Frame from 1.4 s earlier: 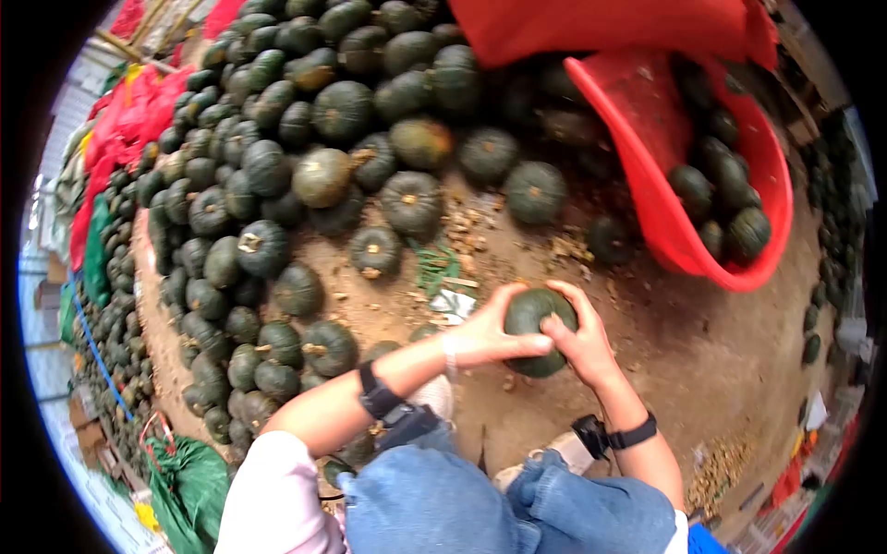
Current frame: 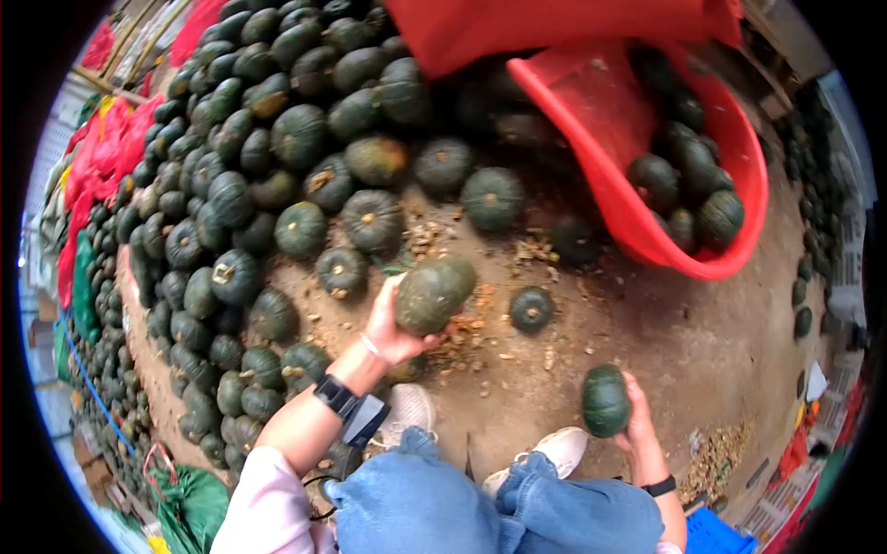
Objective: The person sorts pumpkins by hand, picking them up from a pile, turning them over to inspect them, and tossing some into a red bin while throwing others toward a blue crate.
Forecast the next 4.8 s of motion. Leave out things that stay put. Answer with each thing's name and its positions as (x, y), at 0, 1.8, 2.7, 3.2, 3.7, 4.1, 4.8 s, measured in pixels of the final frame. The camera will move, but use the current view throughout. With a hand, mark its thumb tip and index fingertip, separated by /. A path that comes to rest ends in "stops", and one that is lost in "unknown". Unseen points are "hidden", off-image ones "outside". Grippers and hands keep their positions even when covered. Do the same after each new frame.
pale olive pumpkin: (434, 294) (836, 254) hidden hidden hidden hidden hidden
dark green pumpkin: (492, 199) (492, 199) (491, 276) (544, 350) hidden hidden hidden
ribbed dark green pumpkin: (373, 220) (373, 220) (373, 220) (373, 220) (388, 213) (525, 371) hidden
left hand: (398, 270)/(446, 278) (408, 258)/(407, 225) (454, 247)/(498, 234) (469, 305)/(475, 264) (410, 236)/(370, 192) (480, 337)/(486, 324) (272, 243)/(295, 222)
right hand: (630, 384)/(610, 373) (832, 345)/(830, 325) (538, 337)/(554, 283) (550, 357)/(552, 314) (832, 330)/(822, 296) (545, 372)/(541, 334) (593, 351)/(590, 323)

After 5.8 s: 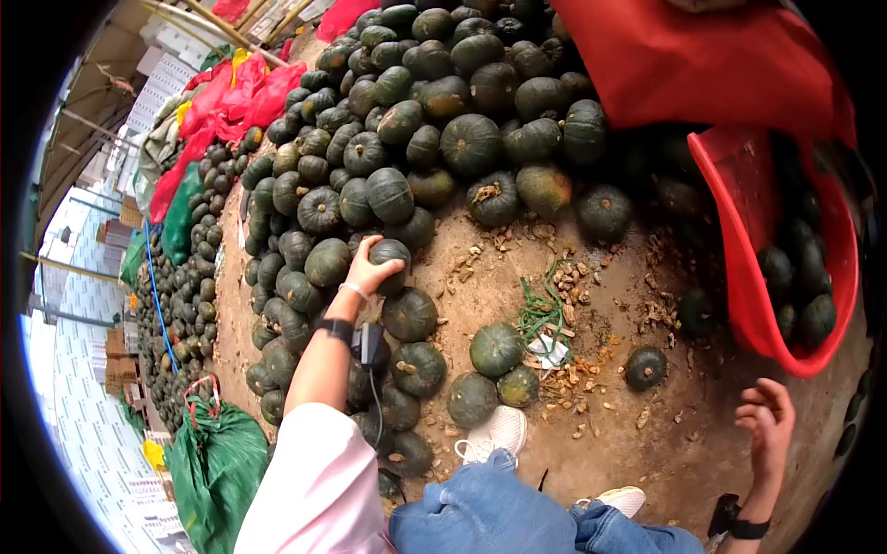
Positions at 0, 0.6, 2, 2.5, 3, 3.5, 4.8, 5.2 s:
dark pumpkin with pale stem mark: (389, 260) (607, 400) hidden hidden hidden hidden hidden hidden
grey-green pumpkin: (409, 314) (409, 314) (618, 454) (745, 448) (723, 438) (713, 466) hidden hidden
dark green pumpkin: (417, 368) (417, 368) (417, 368) (414, 364) (452, 336) (530, 345) hidden hidden
dark green pumpkin: (369, 349) (369, 349) (369, 349) (369, 349) (369, 349) (369, 349) hidden (565, 383)
left hand: (395, 261)/(385, 237) (573, 380)/(592, 353) (507, 398)/(509, 365) (399, 364)/(388, 352) (423, 329)/(427, 327) (532, 320)/(565, 322) (406, 341)/(396, 304) (595, 425)/(617, 342)
right hand: (767, 410)/(767, 383) (627, 414)/(626, 364) (640, 454)/(629, 421) (778, 454)/(751, 418) (764, 447)/(736, 411) (756, 461)/(730, 448) (717, 423)/(717, 410) (625, 417)/(620, 363)

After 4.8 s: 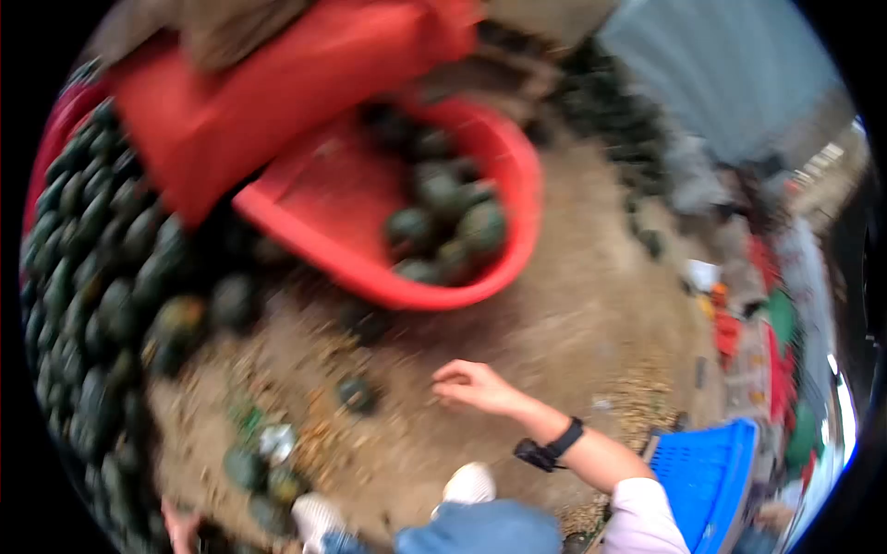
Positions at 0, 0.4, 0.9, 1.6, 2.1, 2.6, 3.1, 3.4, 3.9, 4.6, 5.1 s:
dark green pumpkin: hidden (309, 453) (321, 456) (338, 449) (396, 450) (768, 471) hidden hidden hidden hidden hidden
round green pumpkin: (245, 467) (245, 467) (245, 467) (245, 467) (252, 462) (261, 457) (271, 451) (336, 451) (522, 371) hidden hidden
dull grey-green pumpkin: (272, 514) (272, 514) (272, 514) (272, 514) (272, 514) (272, 514) (272, 514) (272, 514) (268, 507) (368, 476) hidden
left hand: (201, 504)/(174, 480) (299, 490)/(273, 414) (299, 477)/(291, 428) (330, 472)/(313, 425) (285, 473)/(280, 441) (258, 454)/(239, 425) (277, 458)/(256, 421) (307, 474)/(294, 426) (293, 520)/(246, 492) (275, 516)/(262, 494) (214, 518)/(192, 509)
right hand: (445, 389)/(439, 377) (317, 467)/(300, 421) (342, 438)/(321, 427) (341, 479)/(332, 427) (423, 438)/(405, 419) (731, 454)/(716, 450) (395, 437)/(385, 420) (342, 455)/(332, 421) (540, 361)/(535, 352) (382, 464)/(367, 441) (582, 273)/(566, 256)

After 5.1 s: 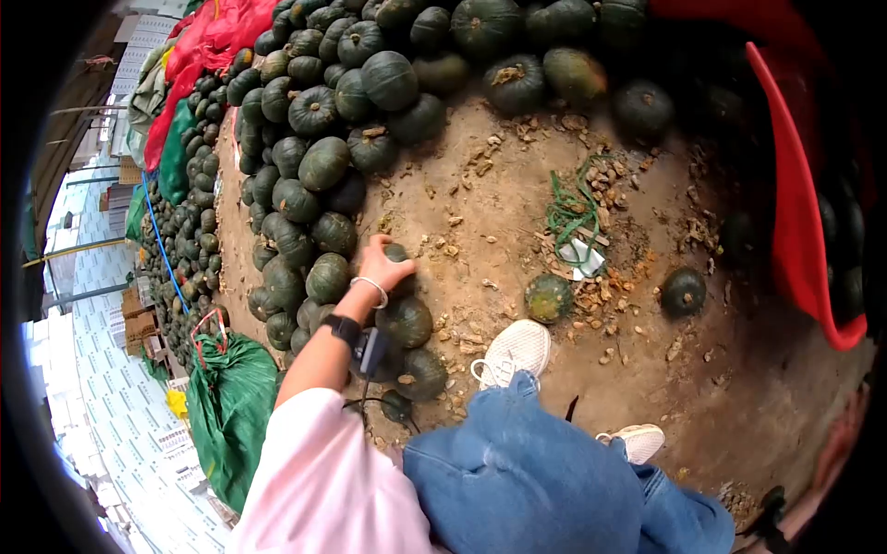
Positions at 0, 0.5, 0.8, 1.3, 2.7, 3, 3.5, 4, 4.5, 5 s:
small dark green pumpkin: (396, 263) (661, 355) (679, 357) (706, 322) (851, 398) hidden hidden hidden hidden hidden
green pumpkin with yellowish tinge: (328, 277) (332, 273) (366, 262) (636, 316) (639, 298) (692, 306) (678, 327) (676, 355) (698, 369) (750, 448)
left hand: (415, 267)/(394, 241) (346, 295)/(326, 254) (340, 265)/(361, 236) (610, 269)/(642, 297) (630, 226)/(664, 249) (682, 255)/(696, 246) (661, 379)/(682, 279) (676, 327)/(669, 300) (681, 400)/(703, 315) (612, 160)/(602, 139)

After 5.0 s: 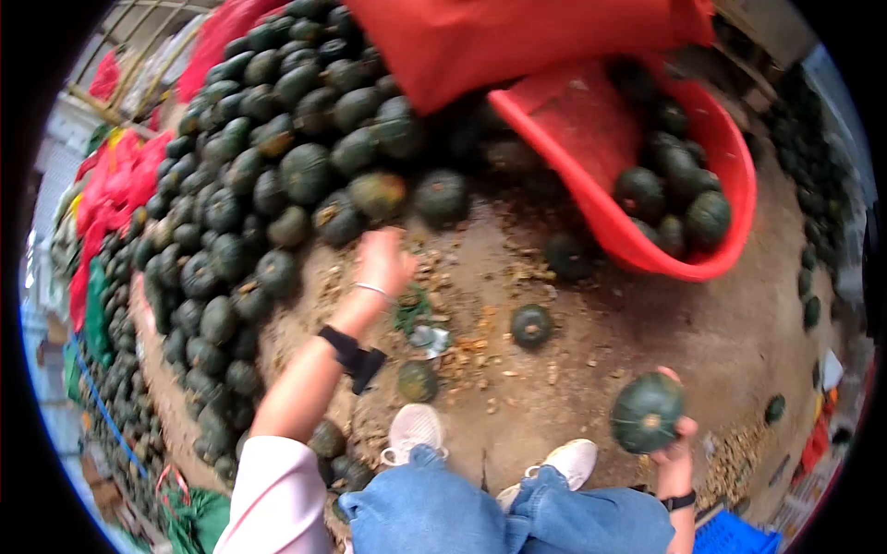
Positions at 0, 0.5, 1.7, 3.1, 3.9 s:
green pumpkin with orange patch: (377, 194) hidden (505, 354) (537, 367) (521, 372)
left hand: (410, 255)/(400, 241) (400, 196)/(392, 189) (472, 317)/(495, 333) (523, 344)/(530, 326) (511, 328)/(530, 345)

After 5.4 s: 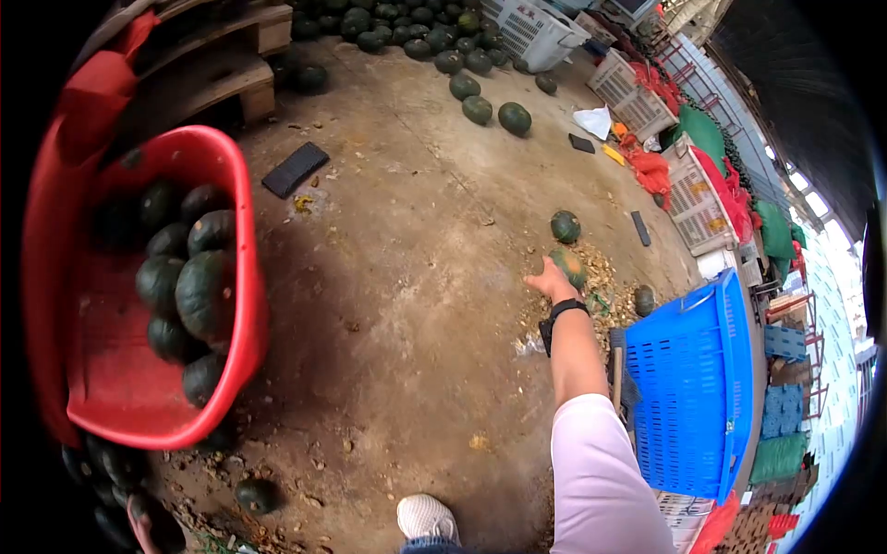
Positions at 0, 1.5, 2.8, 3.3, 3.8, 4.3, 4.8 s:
dark green pumpkin: (162, 528) (170, 519) (165, 517) (163, 516) (153, 510) (144, 514) (147, 538)
left hand: (148, 516)/(134, 491) (162, 512)/(173, 457) (173, 496)/(185, 492) (168, 496)/(183, 490) (163, 514)/(159, 473) (161, 523)/(152, 493) outside/(146, 525)
right hand: (523, 278)/(543, 258) (767, 314)/(761, 306) (209, 416)/(214, 408) (275, 436)/(298, 436) (189, 523)/(193, 480) (154, 511)/(164, 490) (149, 501)/(163, 504)

